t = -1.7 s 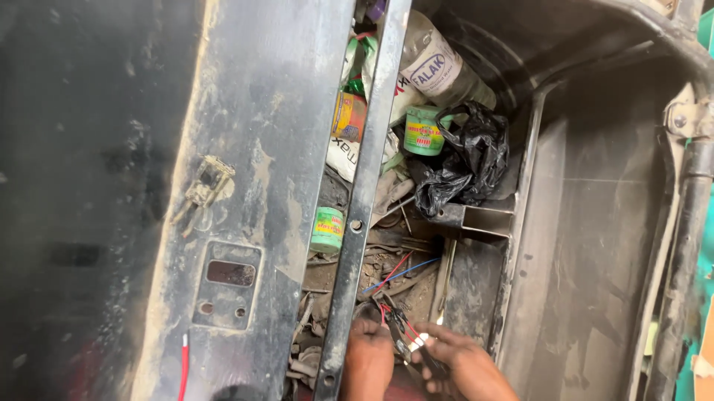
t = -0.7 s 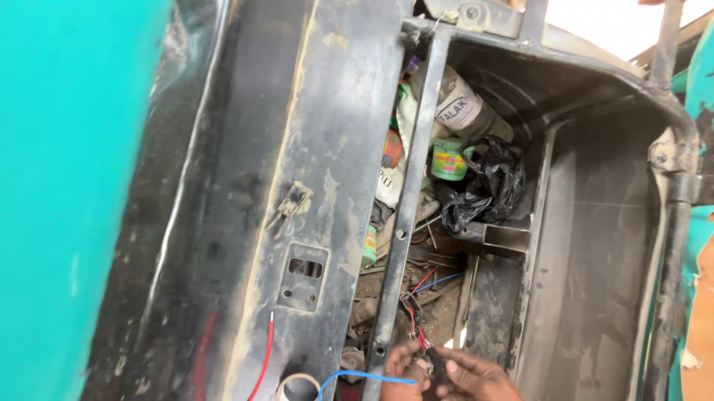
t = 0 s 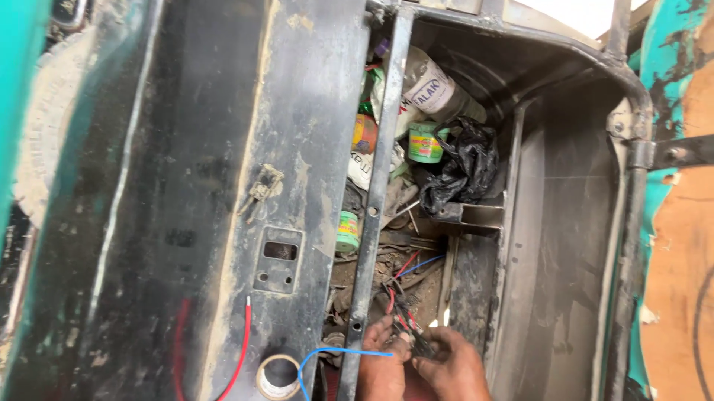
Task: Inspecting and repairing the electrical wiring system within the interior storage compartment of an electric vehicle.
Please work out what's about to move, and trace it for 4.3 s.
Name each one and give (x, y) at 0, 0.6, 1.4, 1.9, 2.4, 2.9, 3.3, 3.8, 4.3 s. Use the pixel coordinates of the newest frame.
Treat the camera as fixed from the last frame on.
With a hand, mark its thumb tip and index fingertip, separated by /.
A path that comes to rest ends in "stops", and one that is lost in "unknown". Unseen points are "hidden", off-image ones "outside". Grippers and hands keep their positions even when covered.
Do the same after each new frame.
red and black wiring harness with connectors: (404, 317) (400, 310) (406, 310) (407, 313) (408, 299) (410, 294) stops
left hand: (404, 339)/(391, 319) (397, 328)/(392, 317) (406, 332)/(403, 329) (409, 335)/(410, 334) (388, 265)/(369, 263) (407, 286)/(407, 275) (407, 292)/(407, 274) (395, 296)/(402, 277) (391, 299)/(399, 283)
right hand: (415, 364)/(424, 339) (410, 352)/(416, 330) (407, 367)/(418, 333) (409, 365)/(424, 334) (421, 330)/(429, 319) (413, 324)/(425, 312) (418, 323)/(433, 300) (406, 318)/(427, 299) (418, 317)/(432, 300)

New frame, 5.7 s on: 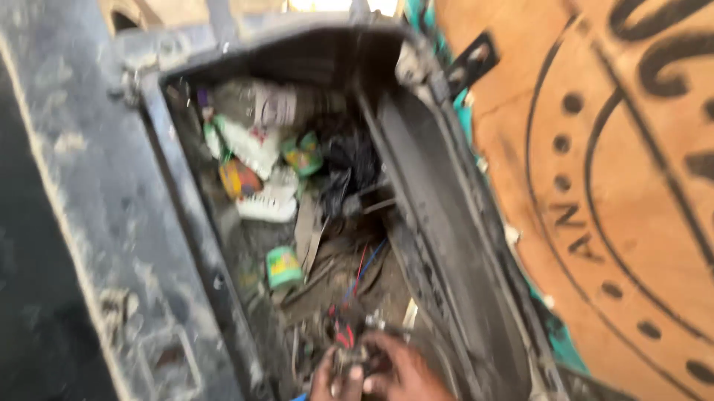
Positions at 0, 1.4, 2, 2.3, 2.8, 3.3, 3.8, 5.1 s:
red and black wiring harness with connectors: (346, 336) (363, 330) (383, 315) (384, 311) (390, 303) (388, 308) (386, 312) (383, 315)
left hand: (353, 377)/(343, 368) (370, 354)/(349, 334) (383, 338)/(373, 322) (402, 320)/(394, 318) (414, 313)/(399, 317) (413, 325)/(392, 324) (421, 332)/(396, 332) (411, 338)/(399, 332)
right hand: (368, 390)/(365, 351) (416, 347)/(400, 311) (431, 326)/(427, 317) (433, 315)/(431, 303) (431, 314)/(431, 300) (431, 318)/(431, 306) (429, 322)/(431, 312) (428, 327)/(433, 316)

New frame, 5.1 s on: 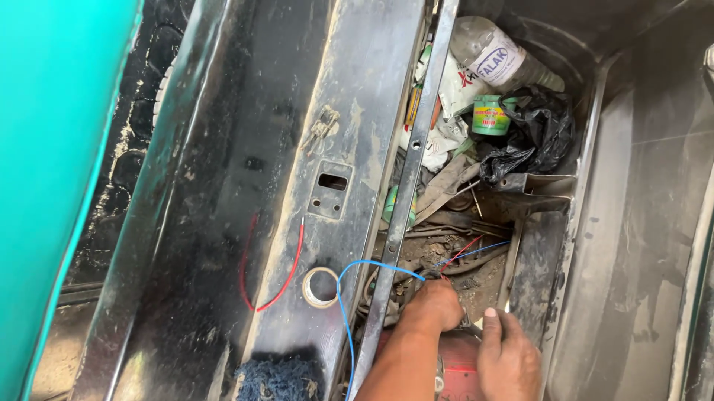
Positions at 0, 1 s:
left hand: (457, 312)/(445, 301) (455, 294)/(437, 301)

